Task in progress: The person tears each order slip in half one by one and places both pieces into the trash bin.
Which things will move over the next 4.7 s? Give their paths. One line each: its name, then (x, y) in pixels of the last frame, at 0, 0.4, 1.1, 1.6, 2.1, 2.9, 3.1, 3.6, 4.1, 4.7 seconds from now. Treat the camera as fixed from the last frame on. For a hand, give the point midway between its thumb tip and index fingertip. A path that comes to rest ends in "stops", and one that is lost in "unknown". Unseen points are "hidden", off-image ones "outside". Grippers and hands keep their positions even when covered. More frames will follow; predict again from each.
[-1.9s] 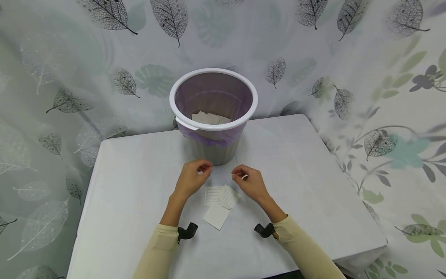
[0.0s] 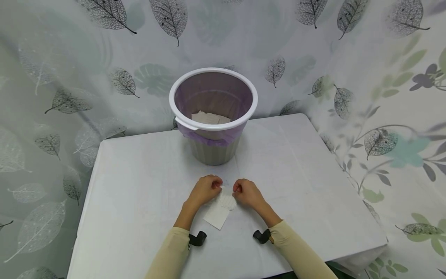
white paper order slip: (227, 197) (227, 195) (227, 193) (225, 194) (226, 194) (225, 194) (225, 194) (225, 192) (223, 191) (220, 191)
right hand: (237, 193) (234, 188) (232, 184) (229, 185) (230, 184) (228, 183) stops

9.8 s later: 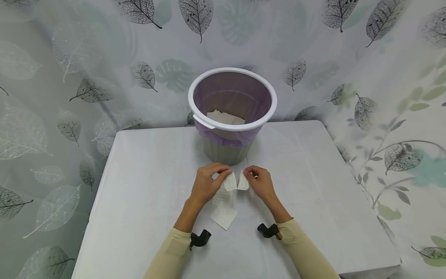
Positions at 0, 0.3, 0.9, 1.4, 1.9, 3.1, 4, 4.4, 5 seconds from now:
white paper order slip: (231, 181) (227, 173) (217, 153) (213, 135) (212, 117) (215, 107) hidden hidden hidden
left hand: (233, 172) (228, 163) (214, 141) (209, 122) (209, 104) (217, 97) (200, 127) (203, 149) (210, 172)
right hand: (246, 172) (247, 163) (248, 141) (249, 120) (247, 101) (241, 104) (245, 126) (245, 148) (231, 175)

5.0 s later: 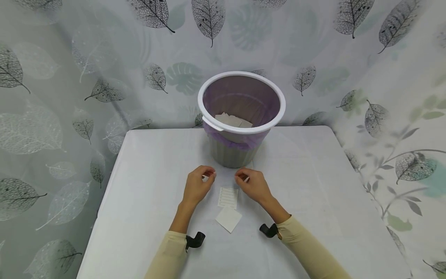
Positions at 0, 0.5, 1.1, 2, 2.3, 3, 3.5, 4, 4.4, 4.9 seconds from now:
white paper order slip: (228, 198) (228, 198) (228, 194) (230, 192) (231, 192) (231, 190) (231, 188) stops
left hand: (217, 173) (220, 189) (222, 187) (229, 184) (231, 185) (232, 183) stops
right hand: (238, 177) (234, 192) (235, 188) (231, 181) (232, 181) (233, 179) stops

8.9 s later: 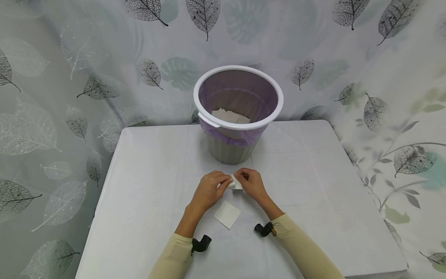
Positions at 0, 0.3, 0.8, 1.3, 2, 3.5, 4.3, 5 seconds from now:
white paper order slip: (236, 183) (236, 183) (235, 187) (234, 185) (230, 161) (223, 109) (247, 112) (248, 109)
left hand: (234, 181) (234, 181) (234, 181) (232, 176) (226, 150) (217, 96) (221, 99) (220, 103)
right hand: (236, 175) (237, 176) (238, 176) (240, 174) (246, 150) (251, 94) stops

